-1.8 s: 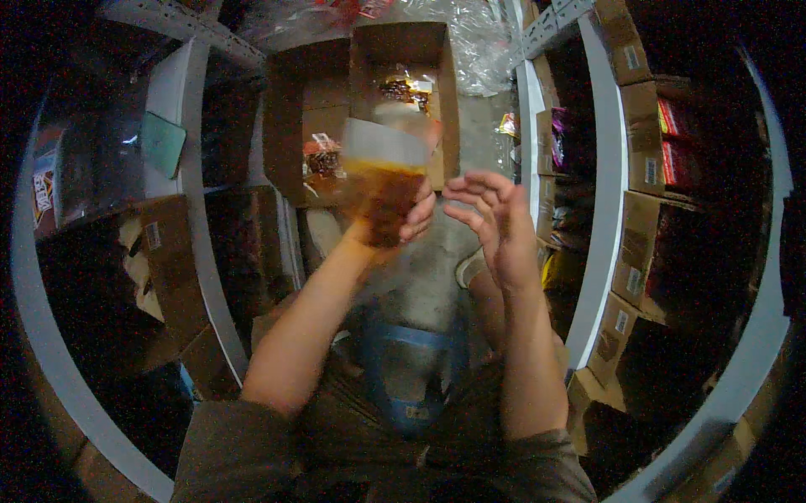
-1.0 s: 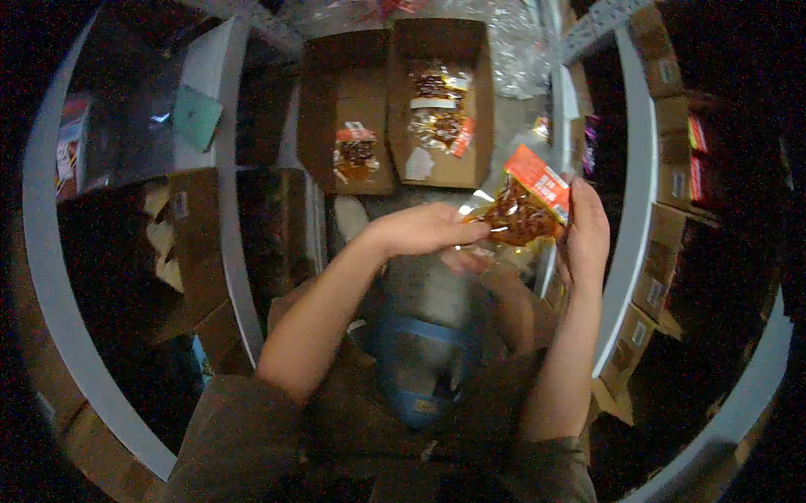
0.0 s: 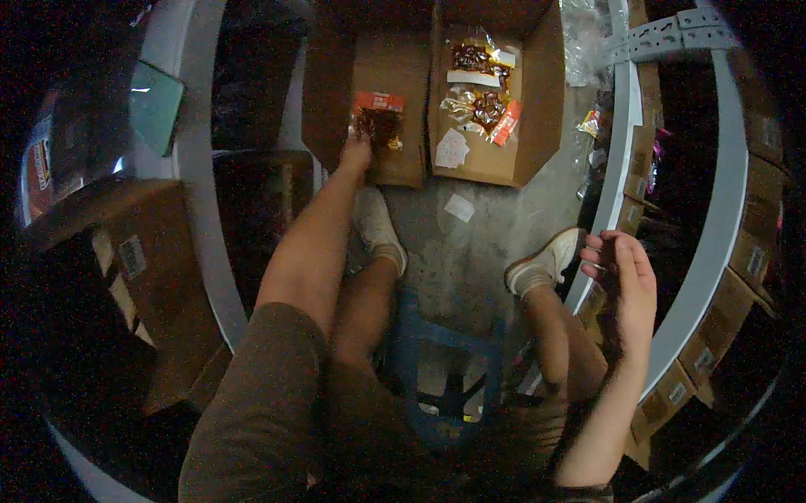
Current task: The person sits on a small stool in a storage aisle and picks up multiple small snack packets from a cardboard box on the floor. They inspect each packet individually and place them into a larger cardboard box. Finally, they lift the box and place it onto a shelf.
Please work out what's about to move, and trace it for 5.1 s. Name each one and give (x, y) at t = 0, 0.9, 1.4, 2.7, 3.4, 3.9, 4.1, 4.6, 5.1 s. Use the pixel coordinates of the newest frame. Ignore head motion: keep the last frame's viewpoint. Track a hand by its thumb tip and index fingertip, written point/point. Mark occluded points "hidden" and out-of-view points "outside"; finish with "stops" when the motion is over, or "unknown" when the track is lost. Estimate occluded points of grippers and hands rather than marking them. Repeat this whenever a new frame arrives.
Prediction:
clear snack packet with orange label: (377, 123) (373, 125) (384, 144) stops
clear snack packet with orange label: (476, 59) (476, 59) (476, 59) (538, 151) (548, 245) (616, 231) (617, 234) (530, 195) (553, 206)
left hand: (369, 140)/(360, 135) (384, 148)/(398, 123) (510, 87)/(505, 69) (519, 169)/(505, 116) (557, 228)/(545, 225) (581, 270)/(580, 276) (575, 277)/(573, 284) (518, 123)/(537, 132) (520, 136)/(531, 153)
right hand: (623, 237)/(603, 234) (618, 245)/(601, 243) (619, 253)/(603, 248) (628, 233)/(614, 215) (642, 232)/(617, 223) (693, 253)/(674, 232) (692, 255)/(674, 234) (608, 240)/(584, 258) (607, 242)/(582, 249)

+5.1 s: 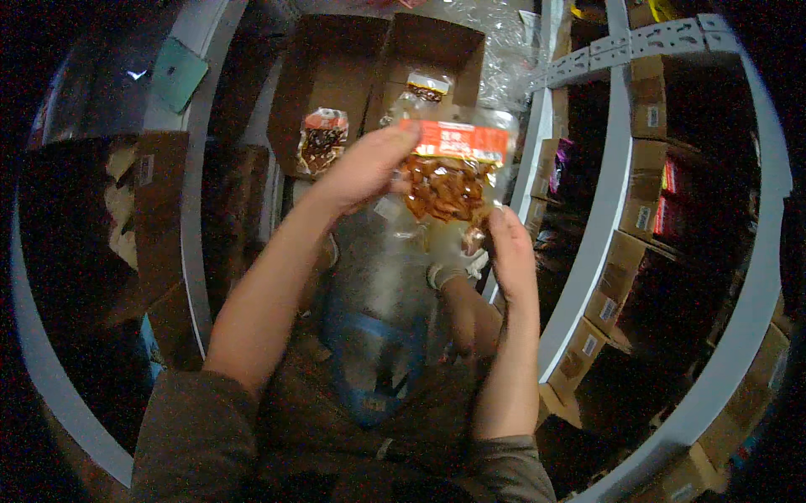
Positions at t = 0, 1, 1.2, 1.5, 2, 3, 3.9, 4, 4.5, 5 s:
clear snack packet with orange label: (450, 185) (328, 68) (310, 115) (319, 139) (325, 138) stops
clear snack packet with orange label: (421, 127) (421, 127) (421, 127) (421, 127) (421, 127) (412, 125) (382, 233) (399, 235) (482, 206) (482, 216)
left hand: (416, 126)/(429, 143) (317, 84)/(313, 82) (297, 125)/(287, 117) (314, 153)/(305, 149) (336, 164)/(346, 143) (420, 166)/(420, 159) (405, 155)/(412, 159) (429, 165)/(447, 151) (451, 167)/(459, 173) (453, 169)/(464, 180)
right hand: (492, 207)/(474, 216) (517, 199)/(497, 195) (506, 194)/(485, 195) (516, 211)/(491, 215) (510, 213)/(486, 219) (511, 216)/(485, 222) (433, 218)/(421, 216) (433, 210)/(422, 213) (532, 196)/(512, 197) (547, 197)/(520, 188)

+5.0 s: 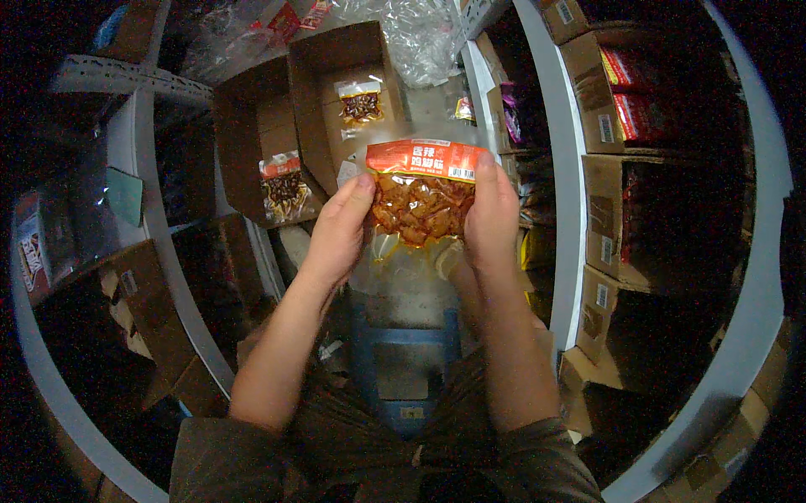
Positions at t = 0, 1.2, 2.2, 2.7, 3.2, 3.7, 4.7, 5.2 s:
clear snack packet with orange label: (421, 204) (417, 215) (356, 161) (406, 181) (231, 115) (288, 185) (292, 179) (282, 180)
left hand: (368, 172)/(393, 175) (365, 158)/(385, 167) (290, 133)/(324, 133) (366, 155)/(380, 154) (241, 132)/(238, 129) (290, 207)/(288, 208) (317, 195)/(317, 180) (271, 156)/(257, 155)
right hand: (487, 154)/(457, 156) (479, 155)/(450, 171) (431, 183)/(419, 209) (461, 183)/(456, 168) (459, 188)/(461, 173) (455, 199)/(455, 189) (450, 202)/(447, 197) (445, 207)/(445, 200)

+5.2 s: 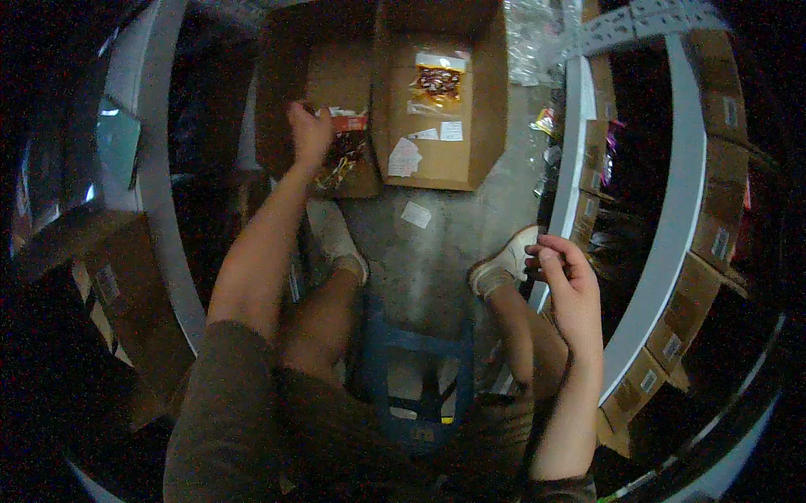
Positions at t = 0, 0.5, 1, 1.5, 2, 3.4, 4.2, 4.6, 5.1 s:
clear snack packet with orange label: (438, 82) (438, 82) (452, 85) (540, 231) (553, 220) (528, 223) (326, 111) (349, 143) (356, 148)
left hand: (322, 108)/(305, 103) (409, 99)/(395, 99) (448, 91)/(443, 86) (482, 214)/(446, 134) (514, 230)/(506, 222) (503, 185)/(487, 195) (291, 65)/(275, 64) (326, 115)/(320, 114) (338, 135)/(326, 111)
right hand: (543, 252)/(539, 241) (536, 271)/(533, 256) (553, 255)/(551, 240) (544, 257)/(532, 228) (599, 225)/(567, 212) (583, 220)/(568, 217) (567, 224)/(555, 245) (576, 240)/(564, 259) (565, 240)/(556, 260)

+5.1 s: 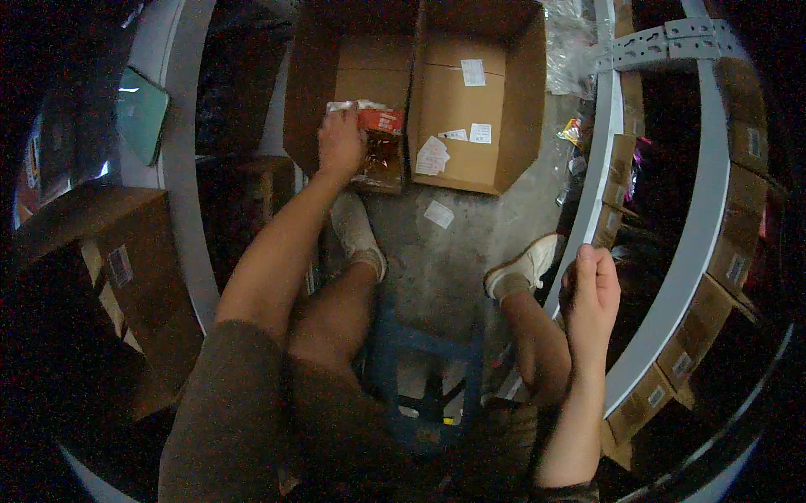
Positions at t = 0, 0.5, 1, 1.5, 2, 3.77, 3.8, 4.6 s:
clear snack packet with orange label: (377, 145) (355, 144) (363, 133) hidden hidden hidden hidden (633, 72)
open cardboard bin box: (354, 83) (348, 91) (396, 61) hidden hidden hidden hidden hidden
left hand: (359, 130)/(348, 107) (297, 119)/(283, 120) (257, 84)/(246, 80) unknown
right hand: (585, 248)/(575, 267) (562, 239)/(558, 265) (544, 254)/(540, 244) unknown

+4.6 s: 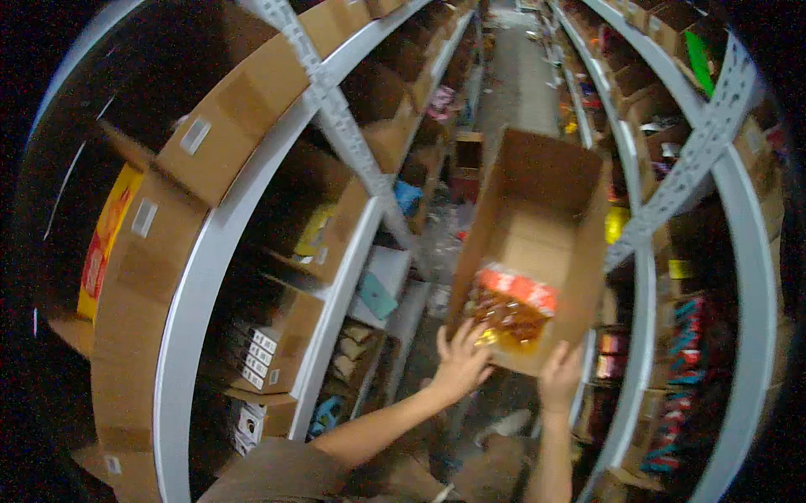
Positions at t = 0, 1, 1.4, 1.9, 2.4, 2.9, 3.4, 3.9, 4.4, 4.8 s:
clear snack packet with orange label: (514, 313) (548, 263) (562, 210) (557, 159) (553, 119) (552, 65) outside outside outside outside
open cardboard bin box: (531, 249) (562, 179) (561, 133) (561, 107) (553, 77) (540, 36) outside outside outside outside
left hand: (488, 371)/(488, 351) (512, 326)/(518, 314) (530, 275)/(534, 261) (529, 204)/(531, 196) (528, 154)/(529, 150) (528, 92)/(524, 87) outside outside (535, 8)/outside outside
right hand: (561, 344)/(573, 331) (626, 274)/(641, 244) (632, 212)/(642, 187) (614, 158)/(624, 147) (603, 122)/(612, 118) (587, 54)/(592, 50) outside outside outside outside

